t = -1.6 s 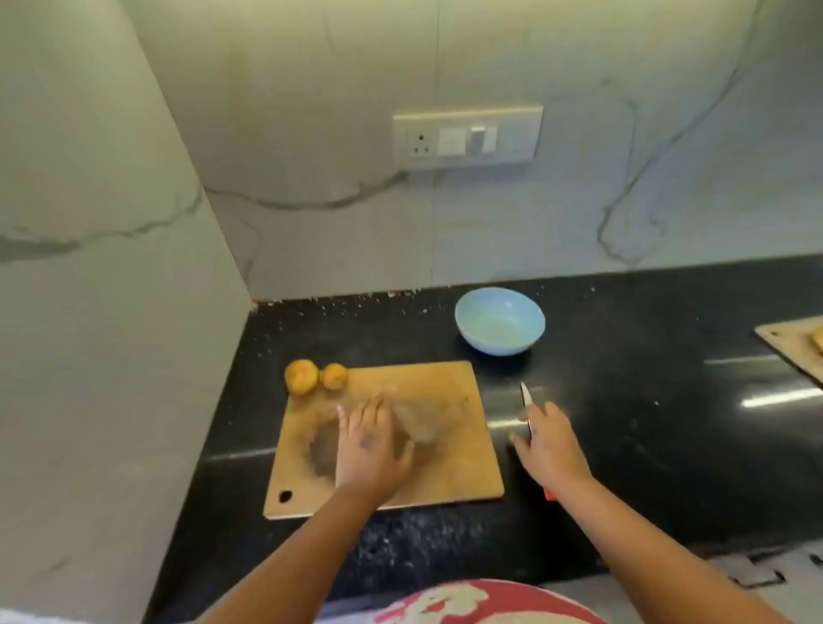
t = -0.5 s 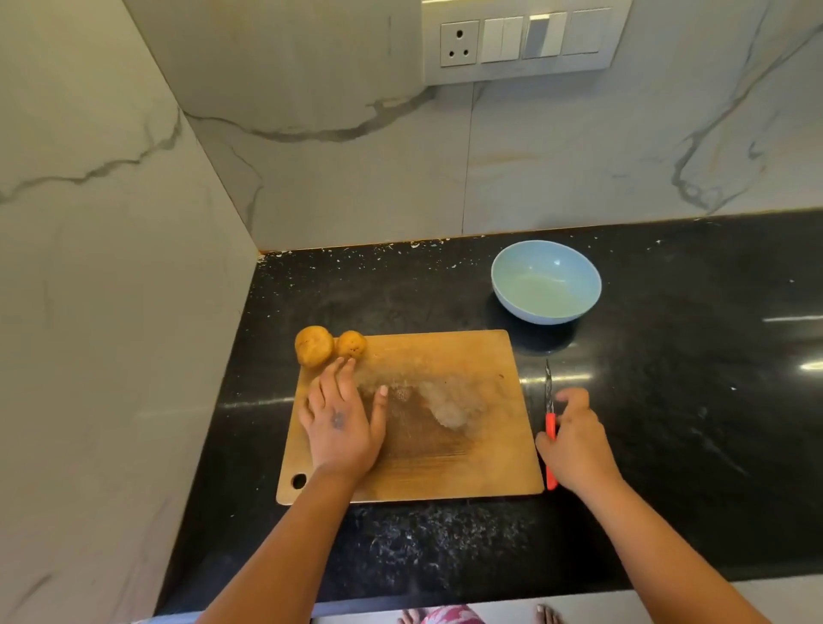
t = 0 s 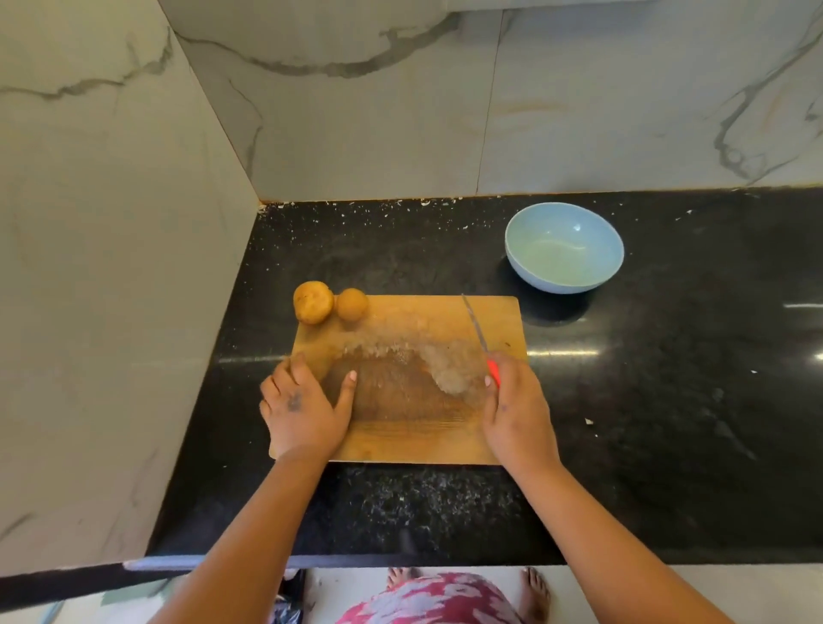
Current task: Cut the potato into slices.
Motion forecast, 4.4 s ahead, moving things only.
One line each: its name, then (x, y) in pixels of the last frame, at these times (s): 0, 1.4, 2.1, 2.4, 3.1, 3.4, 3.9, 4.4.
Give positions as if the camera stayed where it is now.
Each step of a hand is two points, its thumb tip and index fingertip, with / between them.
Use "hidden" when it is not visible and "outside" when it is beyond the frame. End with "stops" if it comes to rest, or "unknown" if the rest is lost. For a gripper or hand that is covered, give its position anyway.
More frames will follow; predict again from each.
knife with red handle: (489, 358) (487, 392) (467, 377) (464, 380) (495, 396) (494, 421) (465, 426) (469, 434)
smaller potato: (351, 305) (351, 305) (351, 305) (351, 305) (429, 353) (435, 378) (435, 361) (438, 362)
left hand: (350, 375)/(296, 361) (341, 419)/(290, 401) (343, 425)/(300, 408) (359, 402)/(319, 375) (428, 393)/(437, 362) (445, 411)/(442, 391) (437, 393)/(439, 356) (435, 393)/(439, 360)
right hand: (490, 381)/(486, 357) (501, 421)/(495, 377) (474, 384)/(476, 370) (469, 391)/(474, 366) (492, 411)/(499, 390) (504, 430)/(497, 423) (478, 432)/(473, 414) (485, 440)/(478, 430)

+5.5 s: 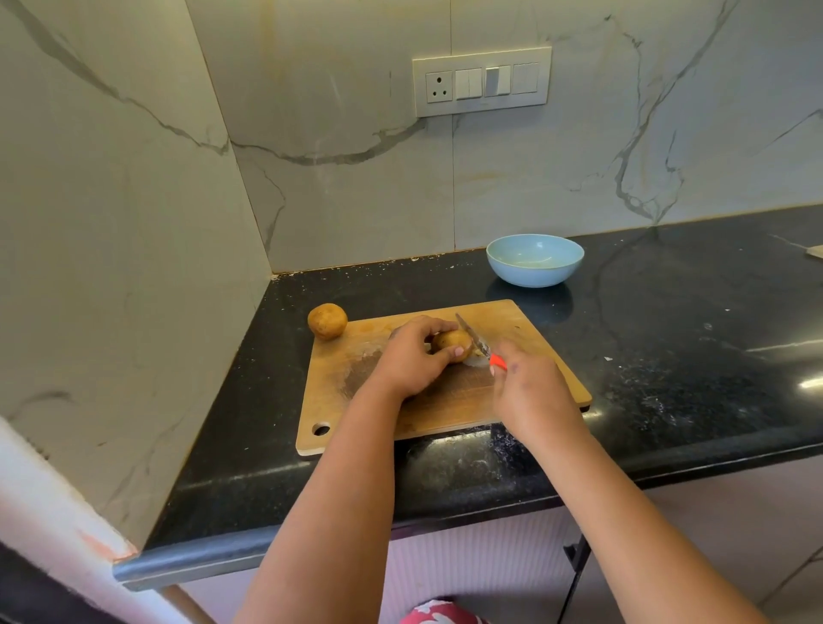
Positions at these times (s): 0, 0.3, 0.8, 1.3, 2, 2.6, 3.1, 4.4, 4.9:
knife with red handle: (489, 355) (490, 345) (480, 353) (484, 355) (483, 351) (481, 354) (477, 352) (502, 346) (476, 338)
left hand: (462, 348)/(456, 321) (459, 349)/(455, 322) (462, 348)/(456, 321) (460, 350)/(454, 321) (462, 347)/(451, 323) (459, 348)/(449, 326) (459, 346)/(448, 323) (446, 344)/(434, 320) (446, 346)/(432, 319)
right hand: (500, 364)/(491, 356) (503, 359)/(498, 352) (494, 363)/(479, 353) (496, 366)/(490, 357) (491, 363)/(488, 352) (494, 361)/(483, 348) (485, 362)/(472, 336) (513, 356)/(505, 343) (488, 362)/(484, 338)

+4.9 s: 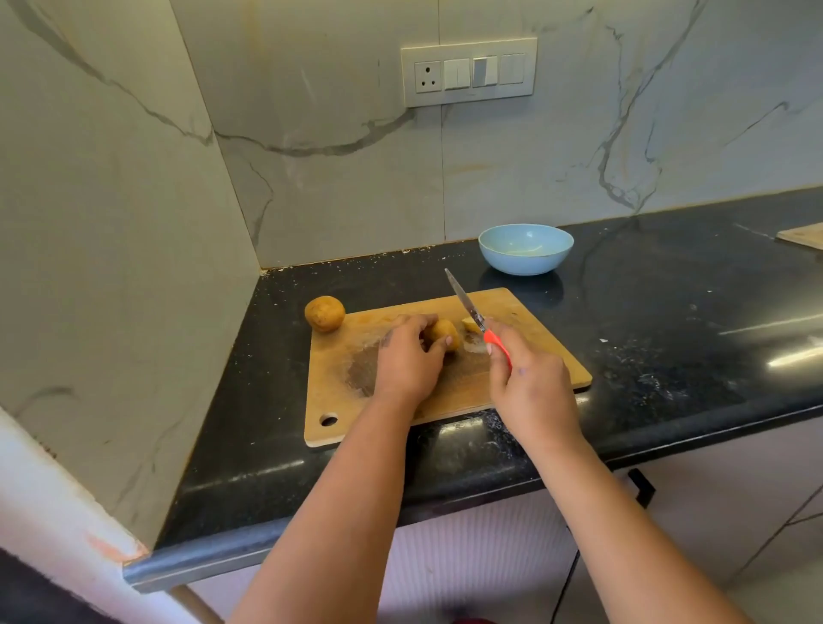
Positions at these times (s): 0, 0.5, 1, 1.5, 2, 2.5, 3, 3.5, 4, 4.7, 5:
knife with red handle: (481, 323) (473, 343) (477, 343) (465, 336) (508, 369) (472, 346) (455, 336) (491, 370) (491, 344) (463, 342) (456, 347)
right hand: (494, 346)/(488, 322) (483, 352)/(472, 341) (487, 348)/(480, 342) (476, 339)/(464, 339) (529, 373)/(515, 373) (482, 354)/(472, 344) (465, 340)/(453, 334) (513, 390)/(493, 375) (503, 355)/(493, 350) (472, 353)/(458, 333) (472, 351)/(453, 335)

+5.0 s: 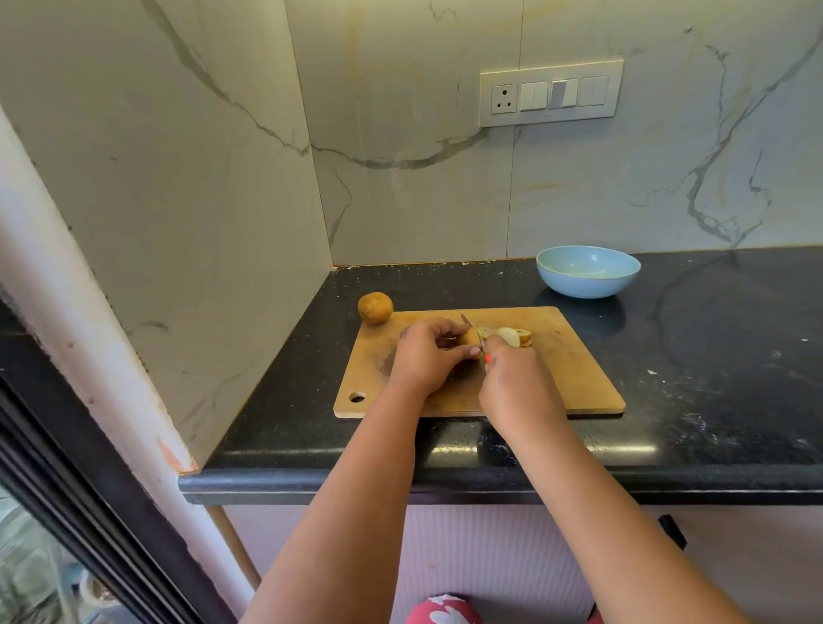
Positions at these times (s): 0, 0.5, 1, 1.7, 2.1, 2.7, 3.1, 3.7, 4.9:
knife with red handle: (484, 351) (506, 376) (522, 354) (497, 346) (493, 353) (505, 374) (497, 356) (500, 375) (497, 373)
left hand: (479, 349)/(464, 326) (474, 347)/(463, 329) (480, 336)/(456, 352) (474, 333)/(466, 325) (475, 326)/(473, 325) (473, 330)/(470, 322) stops
right hand: (497, 357)/(483, 340) (523, 398)/(507, 382) (533, 372)/(521, 354) (506, 360)/(498, 339) (497, 367)/(492, 344) (516, 382)/(502, 368) (506, 364)/(495, 350) (510, 387)/(495, 364) (505, 387)/(491, 367)

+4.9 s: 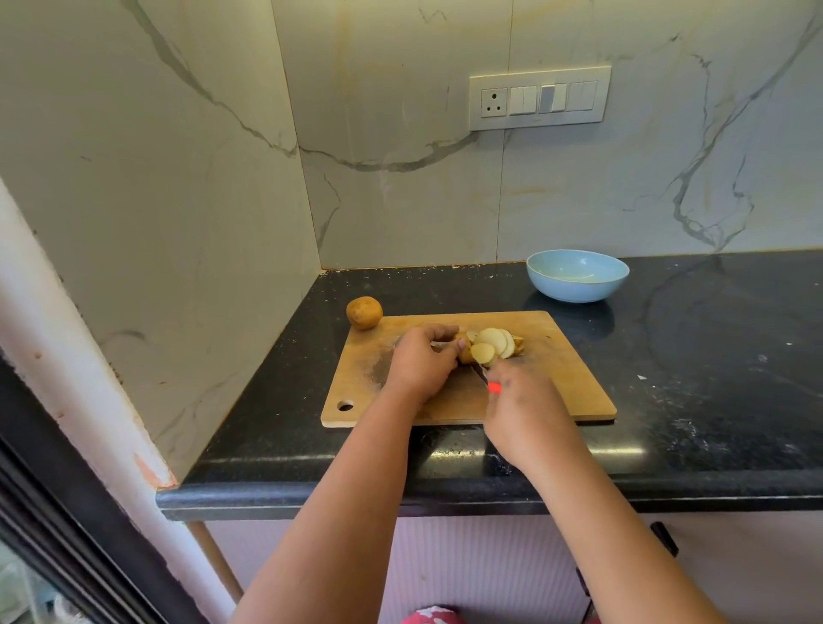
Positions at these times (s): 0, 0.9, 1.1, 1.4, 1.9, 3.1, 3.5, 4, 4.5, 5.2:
knife with red handle: (489, 380) (477, 350) (472, 351) (491, 364) (527, 389) (547, 326) (454, 333) (447, 335) (475, 318) (484, 363)
smaller potato: (467, 351) (467, 353) (465, 351) (465, 347) (483, 349) (498, 346) stops
larger potato: (364, 313) (364, 313) (364, 313) (364, 313) (364, 313) (364, 313) (364, 313) (365, 312) (428, 337) (442, 351)
left hand: (465, 339)/(459, 326) (465, 340)/(460, 328) (465, 339)/(461, 330) (462, 343)/(458, 328) (450, 344)/(447, 325) (507, 349)/(468, 311) (403, 345)/(410, 320) (402, 315)/(344, 299) (445, 359)/(433, 320) (459, 363)/(442, 329)
right hand: (496, 394)/(483, 373) (482, 360)/(475, 345) (477, 360)/(468, 338) (473, 362)/(463, 331) (538, 396)/(530, 390) (554, 339)/(551, 328) (455, 352)/(453, 333) (450, 353)/(449, 338) (476, 338)/(476, 322) (493, 371)/(482, 365)

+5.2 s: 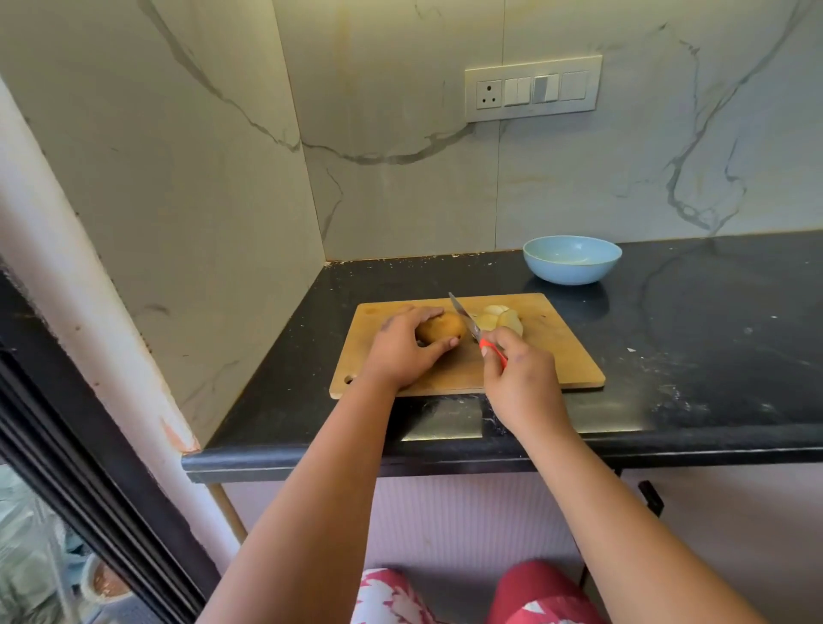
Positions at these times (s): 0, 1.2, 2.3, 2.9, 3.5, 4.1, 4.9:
knife with red handle: (480, 337) (484, 342) (466, 336) (498, 352) (473, 336) (471, 334) (463, 339)
left hand: (458, 339)/(442, 309) (451, 337)/(434, 311) (451, 337)/(434, 309) (446, 333)/(422, 309) (439, 331)/(417, 333) (425, 333)/(412, 310) (443, 333)/(427, 302)
right hand: (488, 344)/(479, 339) (495, 345)/(486, 344) (476, 345)/(465, 336) (515, 353)/(505, 355) (483, 346)/(472, 337) (477, 348)/(472, 335) (469, 349)/(462, 332)

